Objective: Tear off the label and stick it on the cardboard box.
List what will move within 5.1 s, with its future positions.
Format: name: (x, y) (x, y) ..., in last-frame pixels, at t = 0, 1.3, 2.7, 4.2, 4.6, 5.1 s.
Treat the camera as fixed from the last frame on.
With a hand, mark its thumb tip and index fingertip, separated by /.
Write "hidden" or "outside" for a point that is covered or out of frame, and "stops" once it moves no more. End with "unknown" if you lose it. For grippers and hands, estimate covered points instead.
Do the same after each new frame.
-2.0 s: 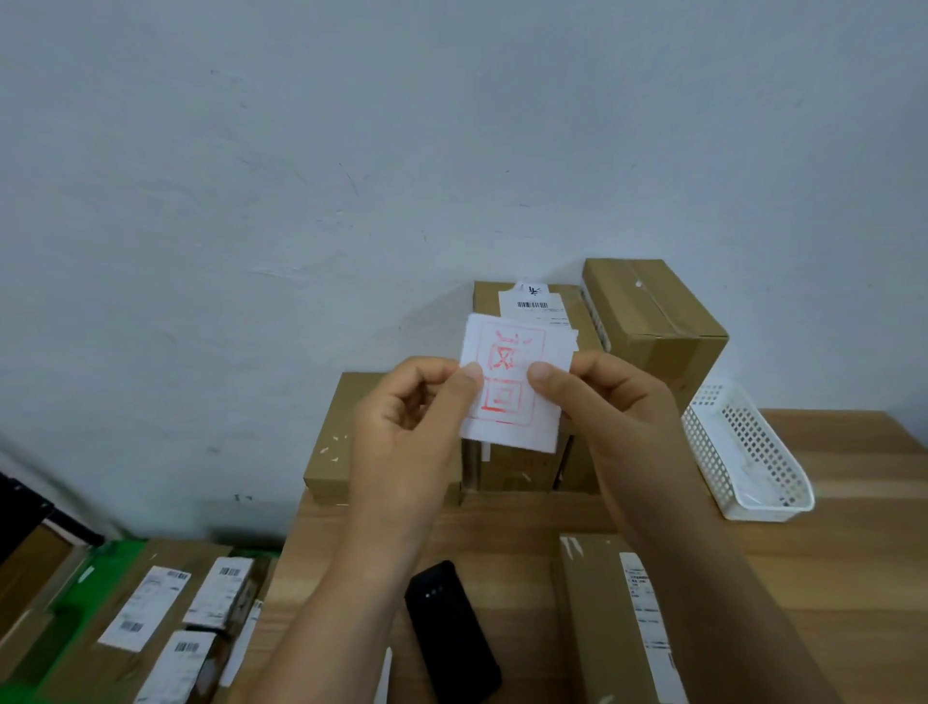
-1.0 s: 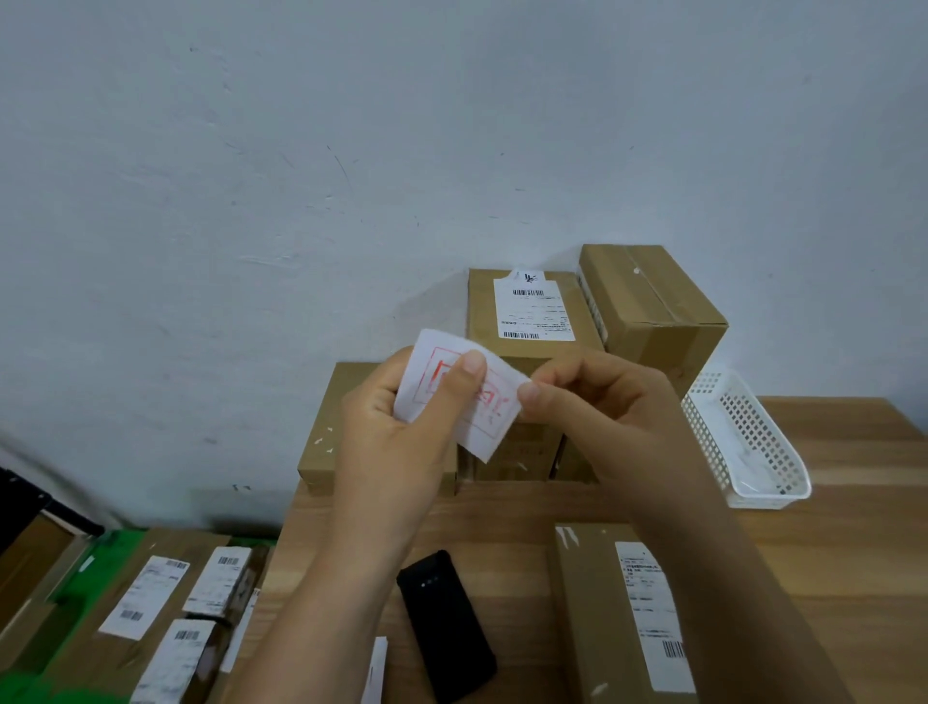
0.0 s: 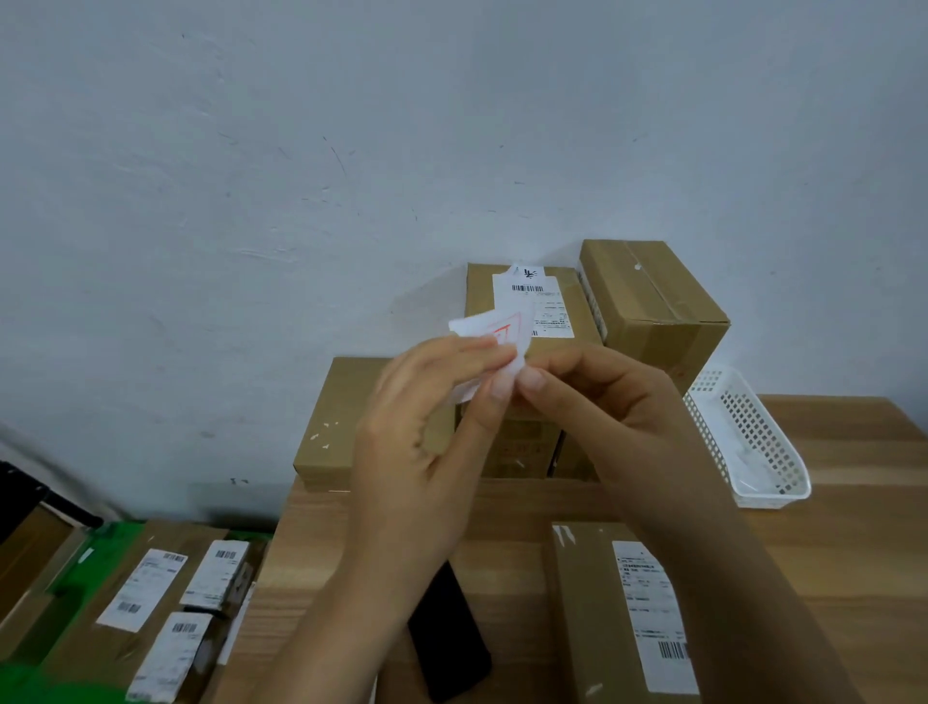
white label with red writing: (492, 344) (516, 376) (511, 385) (471, 378) (484, 365) (528, 365)
left hand: (504, 372)/(517, 342) (496, 394)/(515, 375) (499, 424)/(510, 385) (454, 385)/(454, 356) (516, 391)/(517, 344) (507, 379)/(528, 344)
right hand: (537, 378)/(505, 378) (520, 391)/(500, 400) (511, 402)/(498, 412) (528, 388)/(518, 401) (537, 385)/(520, 392) (551, 382)/(523, 365)

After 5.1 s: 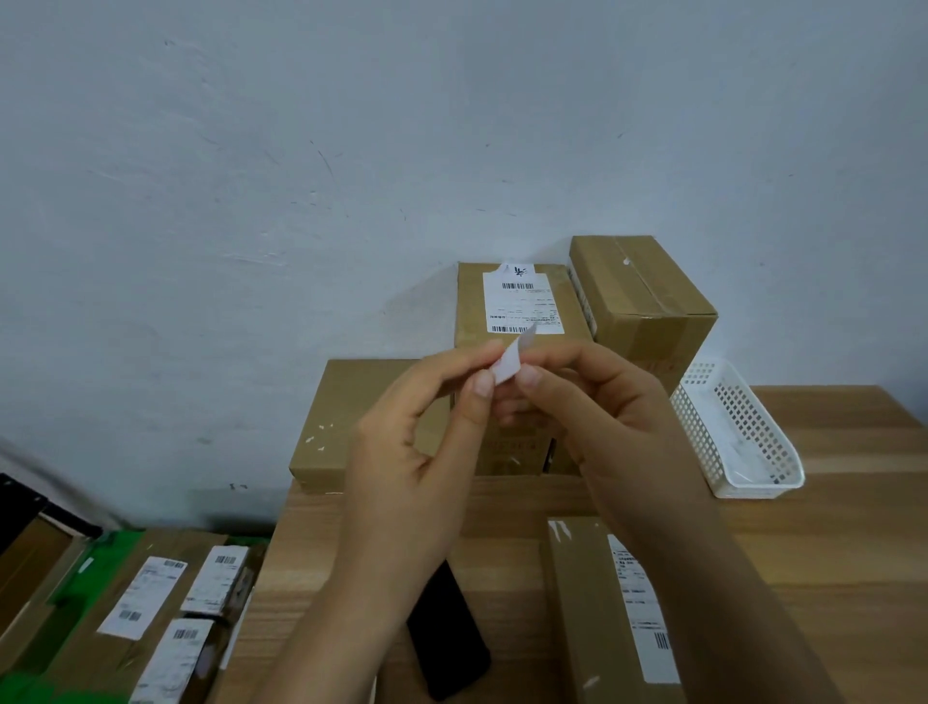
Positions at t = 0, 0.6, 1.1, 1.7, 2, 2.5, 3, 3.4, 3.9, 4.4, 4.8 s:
white label with red writing: (509, 360) (466, 413) (461, 412) (466, 420) (499, 419) (490, 412) (485, 404) (495, 405) (498, 410) (485, 446) (473, 382)
left hand: (488, 374)/(508, 339) (491, 377)/(500, 344) (502, 386)/(505, 345) (516, 392)/(518, 353) (509, 394)/(518, 368) (496, 400)/(505, 370) (495, 394)/(504, 364) (506, 399)/(519, 369) (508, 399)/(517, 369) (491, 401)/(506, 383) (491, 398)/(501, 367)
right hand: (532, 376)/(505, 360) (520, 378)/(495, 372) (526, 376)/(500, 380) (523, 379)/(514, 393) (514, 385)/(508, 394) (506, 388)/(497, 397) (506, 387)/(490, 393) (515, 389)/(498, 397) (516, 395)/(507, 404) (499, 403)/(494, 410) (507, 387)/(496, 366)

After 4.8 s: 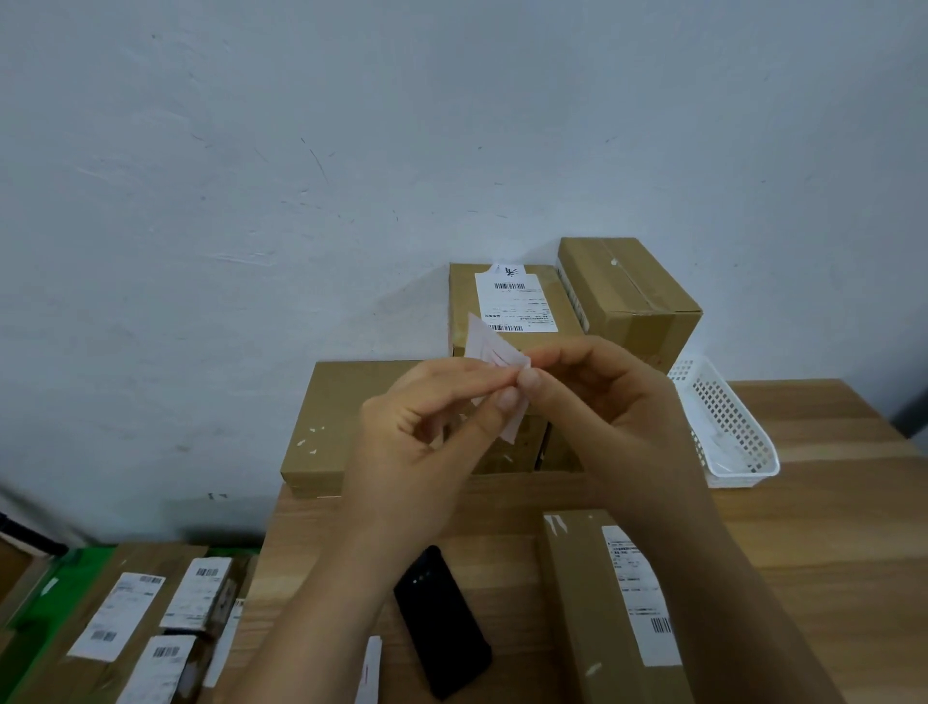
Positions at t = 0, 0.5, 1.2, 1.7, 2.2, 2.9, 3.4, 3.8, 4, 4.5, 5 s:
white label with red writing: (496, 373) (460, 398) (469, 430) (476, 430) (475, 430) (501, 414) (576, 405) (656, 437) (690, 435) (672, 455) (695, 479)
translucent label backing paper: hidden hidden hidden hidden hidden hidden (586, 410) (751, 470) (799, 449) (720, 451) (732, 450)
left hand: (515, 388)/(522, 358) (501, 355)/(481, 315) (489, 363)/(495, 368) (499, 368)/(506, 368) (509, 349)/(506, 370) (524, 381)/(518, 378) (536, 385)/(548, 403) (612, 421)/(621, 426) (667, 442)/(670, 435) (673, 480)/(658, 455) (693, 502)/(694, 473)
right hand: (530, 377)/(516, 358) (519, 381)/(493, 367) (533, 378)/(515, 397) (538, 374)/(523, 395) (531, 382)/(523, 403) (526, 384)/(521, 396) (623, 410)/(613, 424) (810, 482)/(791, 477) (827, 465)/(818, 466) (729, 459)/(736, 459) (684, 459)/(682, 452)

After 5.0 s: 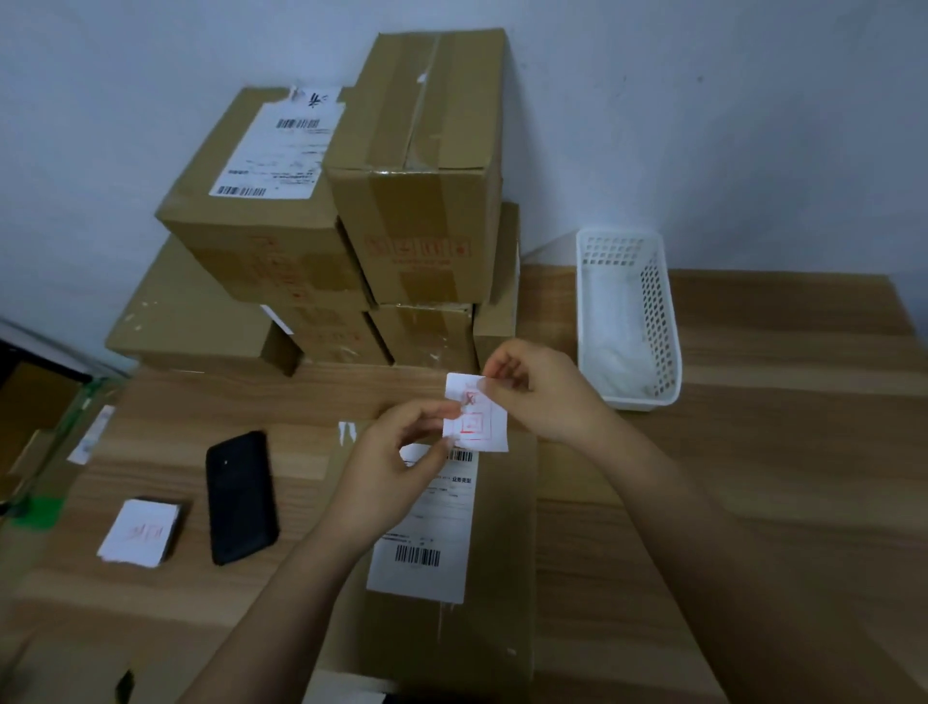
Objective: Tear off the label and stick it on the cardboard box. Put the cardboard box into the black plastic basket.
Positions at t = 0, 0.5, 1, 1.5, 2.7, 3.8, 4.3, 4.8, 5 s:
white label with red writing: (476, 412) (375, 507) (346, 549) (324, 611) (320, 625) outside hidden hidden hidden
cardboard box with white shipping label: (428, 544) (428, 544) (428, 544) (428, 544) (422, 538) outside hidden hidden hidden
left hand: (453, 440)/(460, 407) (369, 496)/(362, 487) (296, 554)/(298, 553) (287, 618)/(278, 636) (318, 666)/(301, 542) outside unknown
right hand: (479, 384)/(479, 375) (393, 479)/(395, 477) (374, 573)/(376, 587) (353, 620)/(373, 631) (360, 654)/(427, 567) unknown

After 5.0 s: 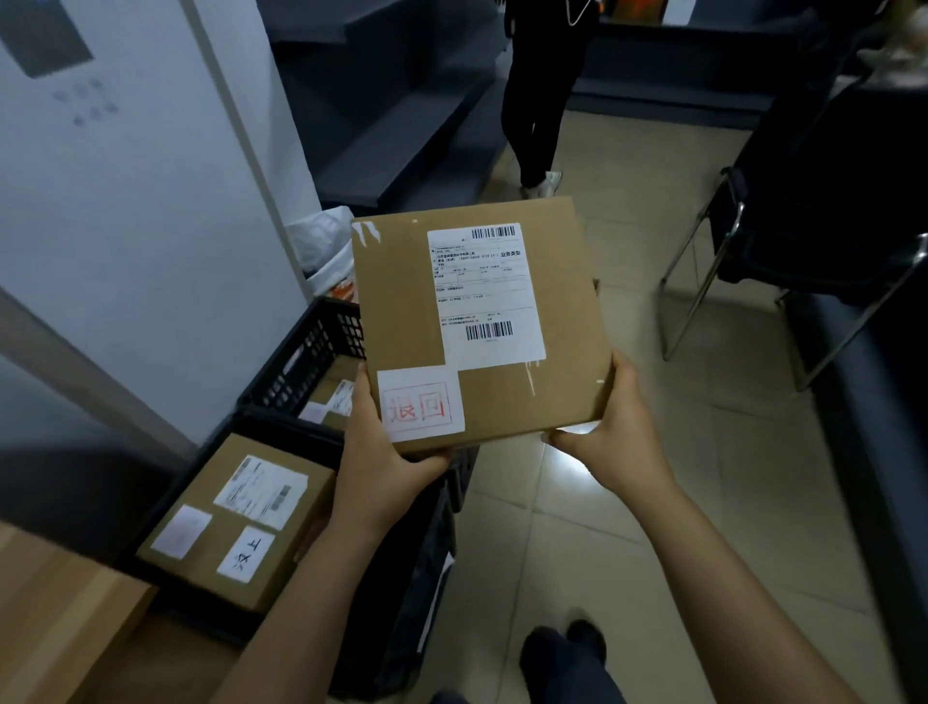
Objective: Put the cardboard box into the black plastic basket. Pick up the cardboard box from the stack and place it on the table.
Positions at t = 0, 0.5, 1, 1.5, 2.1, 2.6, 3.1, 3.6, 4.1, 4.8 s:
white label with red writing: (420, 402) (461, 305) (389, 321) (383, 391) (359, 413) (355, 409) (355, 409) (355, 409) (355, 409) hidden
cardboard box with white shipping label: (481, 321) (468, 246) (386, 277) (376, 357) (348, 381) (344, 380) (339, 387) (339, 387) (339, 387) hidden
left hand: (460, 450)/(395, 359) (496, 335)/(412, 284) (426, 336)/(340, 333) (411, 390)/(352, 410) (384, 413)/(335, 429) (402, 416)/(366, 405) (393, 399)/(362, 396) (367, 448)/(332, 453) outside unknown
right hand: (542, 429)/(597, 343) (534, 299)/(542, 232) (452, 296)/(438, 251) (432, 359)/(413, 326) (402, 383)/(385, 351) (400, 384)/(377, 344) (403, 375)/(375, 344) (356, 416)/(318, 406) outside unknown

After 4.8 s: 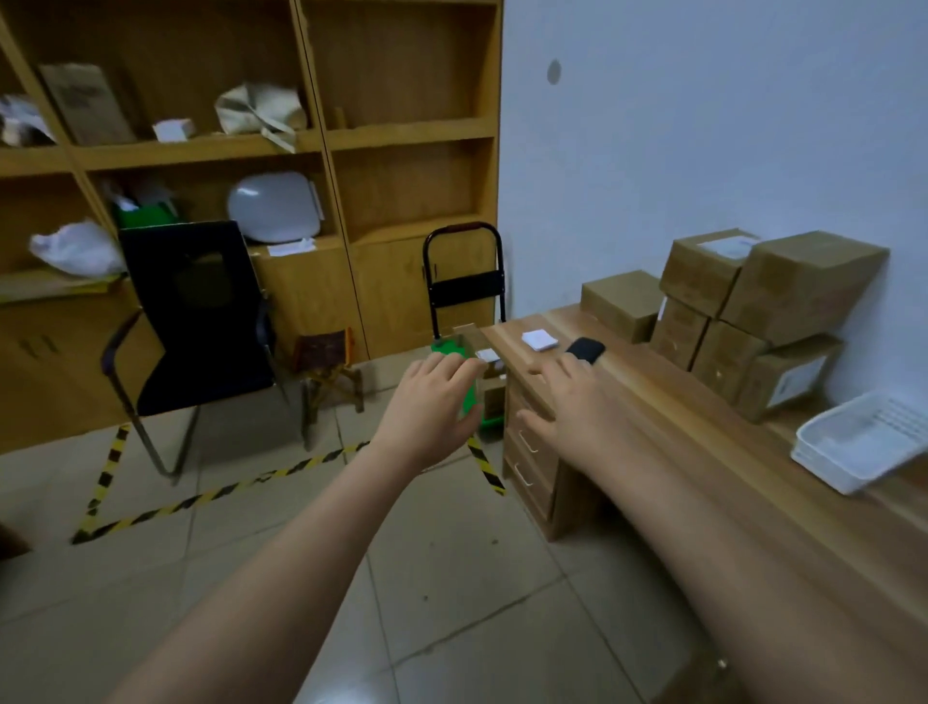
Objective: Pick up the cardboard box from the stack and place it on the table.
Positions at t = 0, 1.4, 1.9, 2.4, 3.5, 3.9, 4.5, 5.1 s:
cardboard box with red and white sticker: (625, 302) (625, 302) (632, 294) (631, 303) (612, 298) (661, 343) (673, 422) (676, 414)
left hand: (481, 400)/(483, 359) (572, 283)/(580, 273) (590, 291)/(602, 277) (591, 302)/(599, 283) (553, 316)/(551, 275) (592, 351)/(603, 308) (615, 418)/(621, 385) (614, 421)/(618, 376)
right hand: (517, 406)/(528, 364) (598, 282)/(612, 273) (612, 314)/(638, 308) (607, 307)/(643, 320) (577, 331)/(637, 325) (614, 374)/(675, 380) (641, 449)/(713, 471) (649, 441)/(720, 446)

